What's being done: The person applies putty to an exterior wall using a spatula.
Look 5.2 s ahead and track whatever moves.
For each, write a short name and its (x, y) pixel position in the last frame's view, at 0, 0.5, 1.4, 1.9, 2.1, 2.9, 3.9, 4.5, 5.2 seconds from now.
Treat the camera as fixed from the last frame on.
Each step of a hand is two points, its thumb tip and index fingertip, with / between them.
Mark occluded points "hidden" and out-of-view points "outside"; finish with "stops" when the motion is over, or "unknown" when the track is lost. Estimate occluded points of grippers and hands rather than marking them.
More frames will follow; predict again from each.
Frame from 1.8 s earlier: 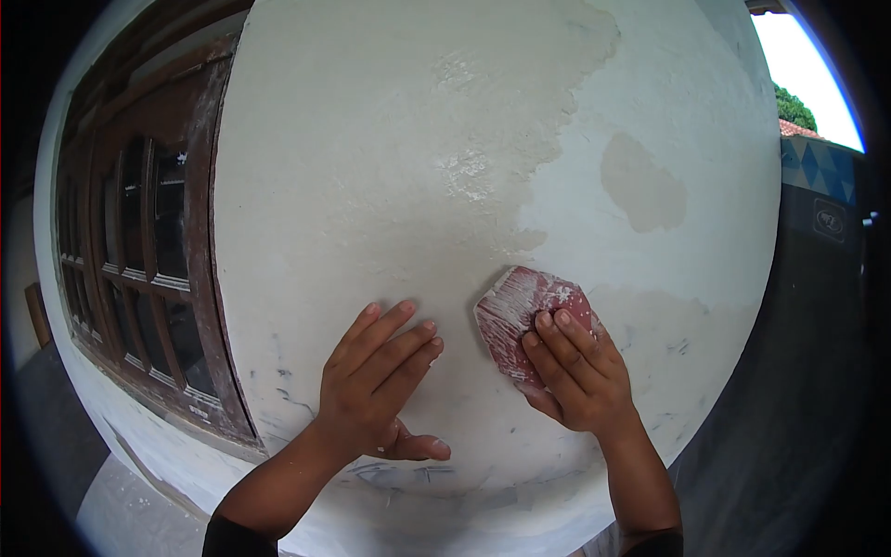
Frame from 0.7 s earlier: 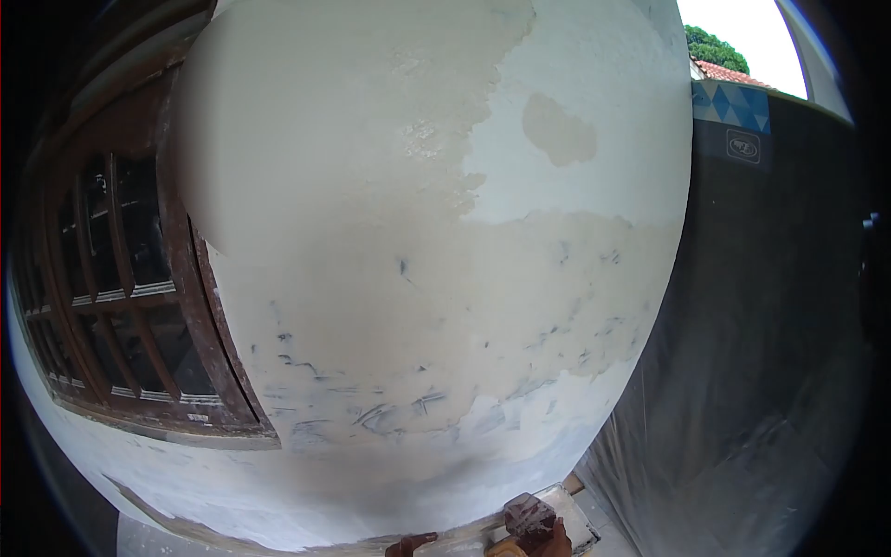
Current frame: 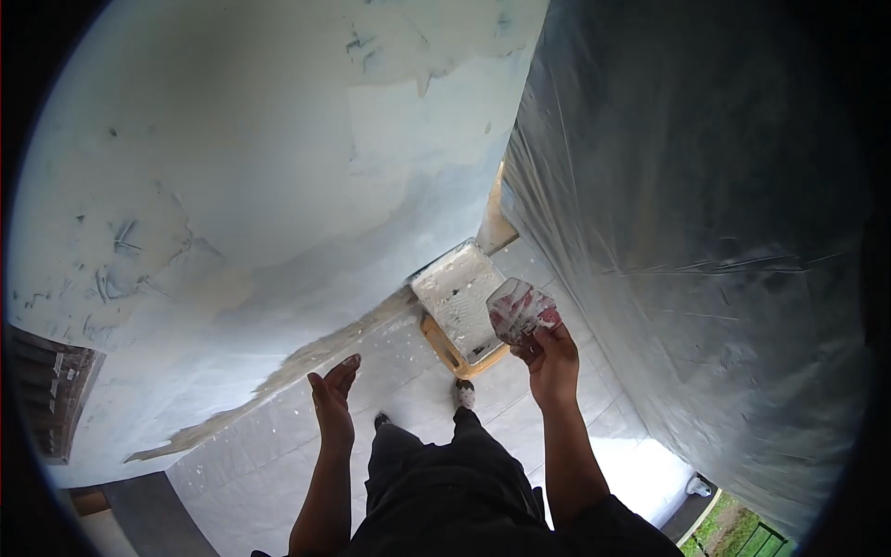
red plastic putty spreader: (522, 312) (485, 332) (468, 341) (464, 332) (465, 332) (464, 328) (487, 312) (492, 243) hidden
left hand: (306, 375)/(353, 359) (420, 351)/(437, 355) (421, 333)/(448, 345) (420, 335)/(448, 346) (420, 334)/(448, 346) (419, 329)/(445, 342) (406, 330)/(422, 337) (340, 313)/(378, 287) unknown
right hand: (542, 327)/(534, 312) (493, 329)/(495, 327) (476, 331)/(476, 330) (471, 324)/(471, 323) (471, 324)/(472, 323) (471, 319)/(471, 321) (498, 310)/(494, 303) (516, 253)/(503, 247) unknown

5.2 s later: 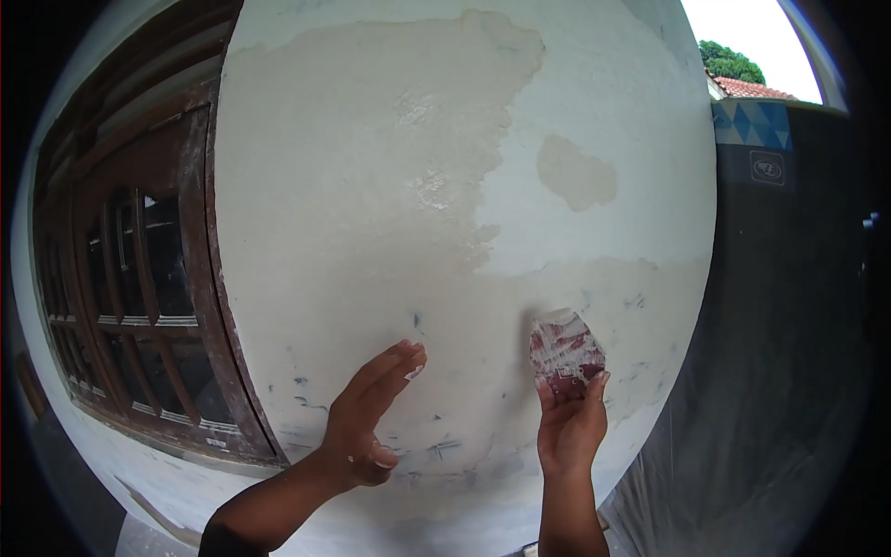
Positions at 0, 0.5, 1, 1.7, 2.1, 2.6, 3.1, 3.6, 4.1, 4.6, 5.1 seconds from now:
red plastic putty spreader: (565, 354) (497, 256) (501, 251) (500, 249) (502, 252) (510, 277) (514, 271) (523, 277) (520, 265) (514, 291) (511, 270)
left hand: (387, 459)/(415, 354) (421, 379)/(406, 247) (432, 368)/(416, 247) unknown
right hand: (600, 374)/(578, 360) (479, 311)/(499, 257) (487, 308)/(500, 258) (493, 303)/(500, 256) (500, 305)/(501, 258) (505, 328)/(506, 287) (504, 324)/(511, 280) (511, 324)/(518, 285) (510, 318)/(514, 276) (503, 341)/(511, 303) (495, 325)/(505, 282)

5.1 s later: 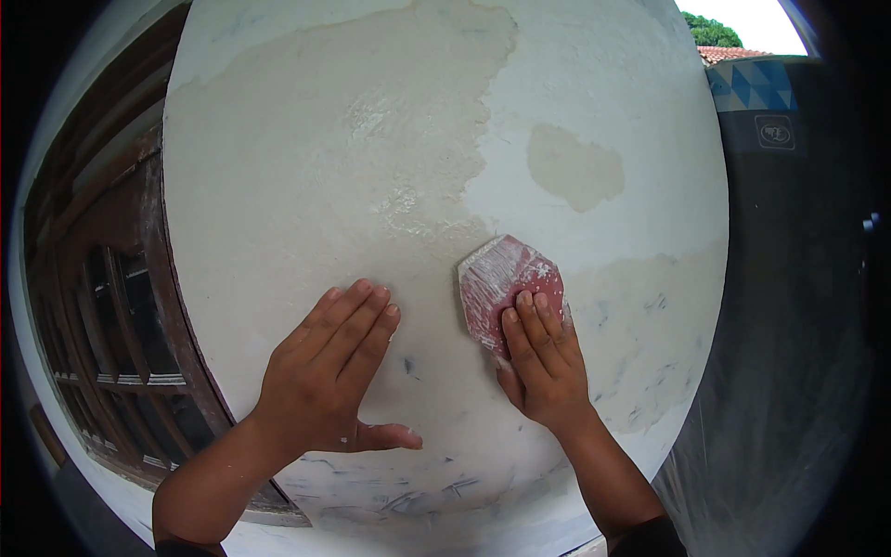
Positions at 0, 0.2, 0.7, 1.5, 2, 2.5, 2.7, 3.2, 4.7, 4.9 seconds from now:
red plastic putty spreader: (511, 294) (515, 309) (505, 296) (508, 312) (523, 321) (518, 291) (523, 313) (498, 301) (500, 354) (543, 420)
left hand: (428, 439)/(390, 313) (427, 443)/(389, 320) (420, 446)/(378, 319) (421, 450)/(379, 325) (421, 452)/(383, 330) unknown
right hand: (499, 359)/(505, 310) (509, 367)/(511, 324) (494, 355)/(496, 309) (503, 371)/(503, 333) (510, 379)/(516, 343) (507, 353)/(511, 314) (511, 373)/(517, 336) (489, 365)/(491, 330) (482, 410)/(486, 379) (527, 468)/(550, 435)

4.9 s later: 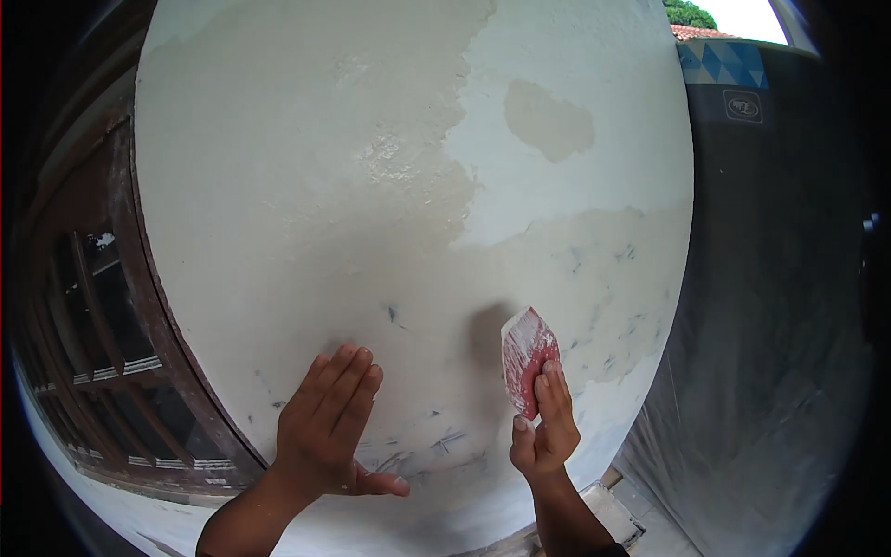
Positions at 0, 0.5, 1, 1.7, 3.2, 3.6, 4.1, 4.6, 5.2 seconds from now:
red plastic putty spreader: (529, 362) (586, 482) (660, 505) (600, 542) (587, 547) (597, 545) (593, 548) outside (596, 552)
left hand: (423, 486)/(378, 375) (505, 535)/(517, 514) (536, 523)/(556, 527) (560, 555)/outside (555, 550)/(571, 556) (554, 550)/(572, 555) (551, 555)/(572, 556) outside (548, 550)/(568, 556)
right hand: (518, 413)/(538, 376) (604, 495)/(598, 484) (675, 505)/(670, 504) (605, 537)/(606, 539) (591, 540)/(592, 542) (602, 540)/(602, 542) (597, 545)/(597, 545) outside (603, 548)/(603, 546)

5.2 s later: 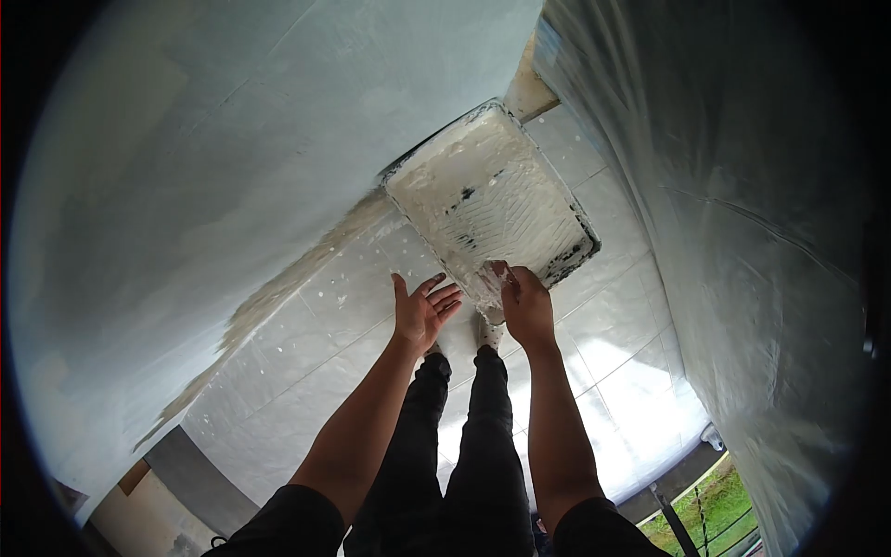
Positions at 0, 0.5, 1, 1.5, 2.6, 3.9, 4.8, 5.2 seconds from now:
right hand: (507, 283)/(509, 274) (494, 270)/(497, 269) (512, 278)/(515, 274) (502, 273)/(505, 270) unknown

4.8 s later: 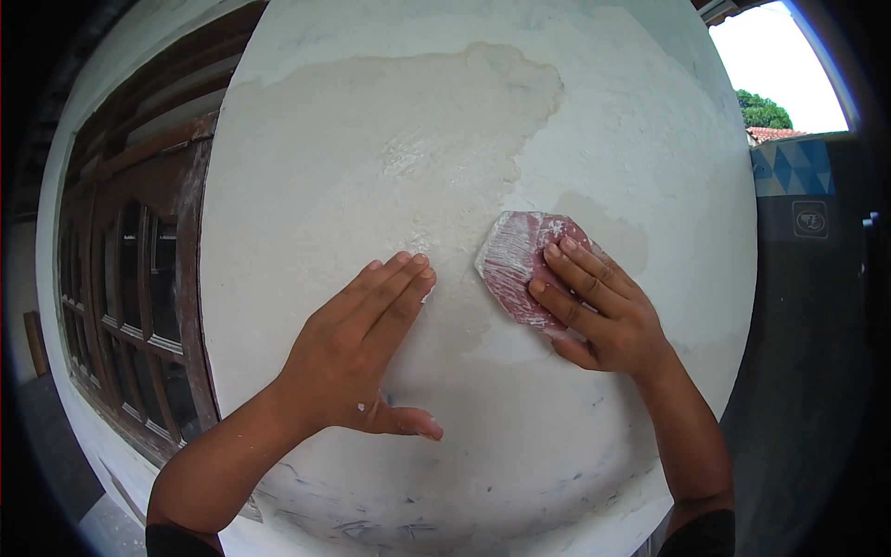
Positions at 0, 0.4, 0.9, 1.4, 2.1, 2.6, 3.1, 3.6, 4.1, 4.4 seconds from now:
red plastic putty spreader: (536, 269) (528, 273) (545, 279) (521, 263) (534, 255) (554, 249) (557, 252) (542, 281) (511, 280) (545, 273)
right hand: (548, 330)/(532, 285) (547, 329)/(526, 286) (557, 337)/(538, 300) (540, 326)/(515, 286) (553, 314)/(533, 271) (566, 309)/(552, 261) (565, 312)/(556, 261) (560, 342)/(548, 294) (530, 340)/(513, 293) (559, 332)/(548, 283)

